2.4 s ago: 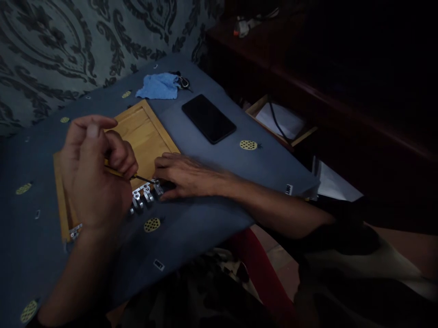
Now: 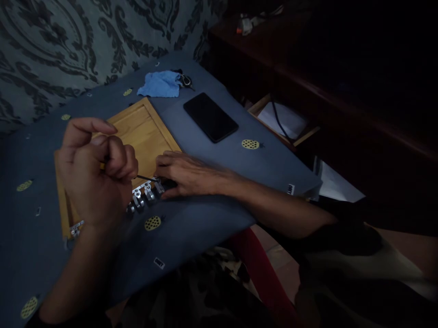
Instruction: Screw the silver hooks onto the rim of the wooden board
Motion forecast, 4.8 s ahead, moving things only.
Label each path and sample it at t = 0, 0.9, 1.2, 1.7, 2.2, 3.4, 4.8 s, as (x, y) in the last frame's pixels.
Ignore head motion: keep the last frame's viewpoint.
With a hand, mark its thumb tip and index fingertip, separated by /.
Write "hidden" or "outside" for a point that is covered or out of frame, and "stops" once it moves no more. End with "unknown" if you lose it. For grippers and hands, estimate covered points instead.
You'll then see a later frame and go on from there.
yellow and black screwdriver: (125, 171) (130, 173) (135, 169) (143, 154) (115, 168) (124, 173) (131, 167)
left hand: (115, 145)/(109, 135) (124, 149)/(123, 138) (133, 133)/(138, 136) (135, 130)/(150, 153) (47, 111)/(84, 135) (94, 123)/(111, 150) (108, 106)/(131, 138)

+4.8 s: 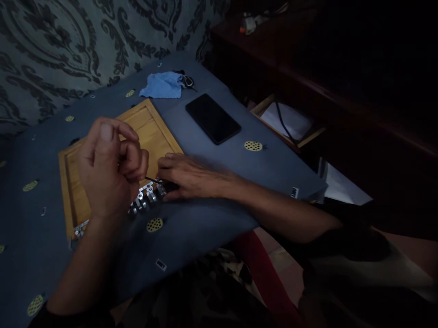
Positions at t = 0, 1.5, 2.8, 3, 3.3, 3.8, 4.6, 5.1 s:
yellow and black screwdriver: (133, 171) (124, 176) (128, 180) (130, 182) (129, 180) (131, 179) (139, 172) (143, 166)
left hand: (110, 111)/(133, 142) (75, 117)/(104, 149) (86, 115)/(113, 158) (103, 123)/(120, 164) (112, 133)/(117, 158) (127, 153)/(122, 146) (127, 124)/(145, 146) (137, 131)/(154, 152)

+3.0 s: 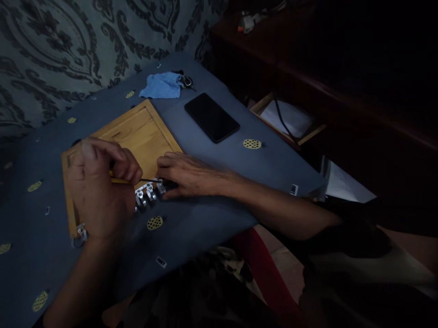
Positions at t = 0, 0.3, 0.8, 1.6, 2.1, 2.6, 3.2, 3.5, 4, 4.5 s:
yellow and black screwdriver: (127, 179) (127, 177) (129, 177) (136, 170) (139, 163) (119, 175) (126, 176) (128, 177) stops
left hand: (100, 122)/(118, 162) (109, 131)/(115, 156) (125, 152)/(120, 144) (124, 122)/(142, 144) (133, 129)/(150, 150) (75, 121)/(100, 141) (92, 129)/(112, 146) (96, 132)/(116, 148) (104, 137)/(119, 153) (98, 130)/(122, 150)

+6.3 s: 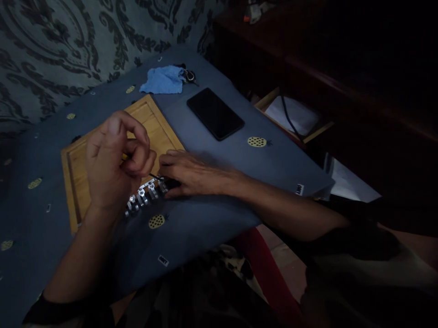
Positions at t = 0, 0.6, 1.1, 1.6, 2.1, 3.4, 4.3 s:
yellow and black screwdriver: (139, 166) (121, 174) (129, 174) (130, 175) (136, 172) (120, 172) (101, 180)
left hand: (124, 106)/(145, 143) (94, 113)/(112, 150) (96, 110)/(121, 152) (99, 115)/(125, 154) (119, 117)/(135, 147) (64, 105)/(106, 156) (41, 120)/(91, 168)
right hand: (163, 196)/(166, 183) (162, 196)/(164, 183) (162, 195)/(164, 183) (163, 196)/(167, 184) (165, 195)/(167, 184) (164, 197)/(165, 183) (161, 202)/(156, 176)

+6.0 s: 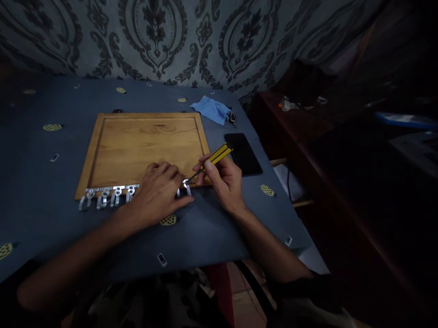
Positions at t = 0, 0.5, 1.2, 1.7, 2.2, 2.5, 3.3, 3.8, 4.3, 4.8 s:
yellow and black screwdriver: (211, 161) (205, 165) (204, 168) (201, 167) (201, 161) (200, 160) (201, 157) (201, 159) (202, 158) (204, 161)
left hand: (192, 198)/(184, 182) (190, 194)/(182, 181) (219, 155)/(226, 161) (213, 143)/(219, 151) (225, 136)/(218, 143) (214, 142)/(205, 149) (210, 155)/(210, 139) (210, 155)/(207, 141) (211, 156)/(213, 141) (212, 159)/(216, 147)
right hand: (205, 161)/(200, 161) (194, 169)/(194, 168) (188, 192)/(187, 167) (187, 200)/(188, 184) (187, 199)/(189, 185) (187, 199)/(188, 183) (187, 199)/(188, 182) (187, 198)/(190, 185) stops

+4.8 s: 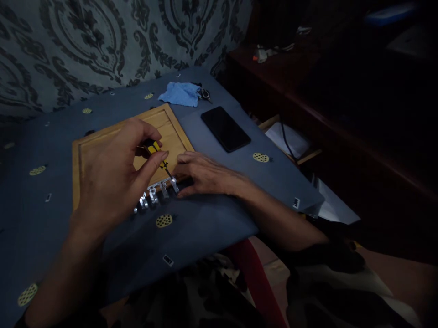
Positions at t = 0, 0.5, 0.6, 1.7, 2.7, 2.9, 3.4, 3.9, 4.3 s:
left hand: (168, 153)/(165, 140) (168, 149)/(161, 137) (168, 149)/(158, 133) (163, 150)/(159, 132) (158, 150)/(158, 132) (161, 151)/(160, 134) (161, 153)/(162, 135) (165, 151)/(167, 137) (164, 154)/(163, 136)

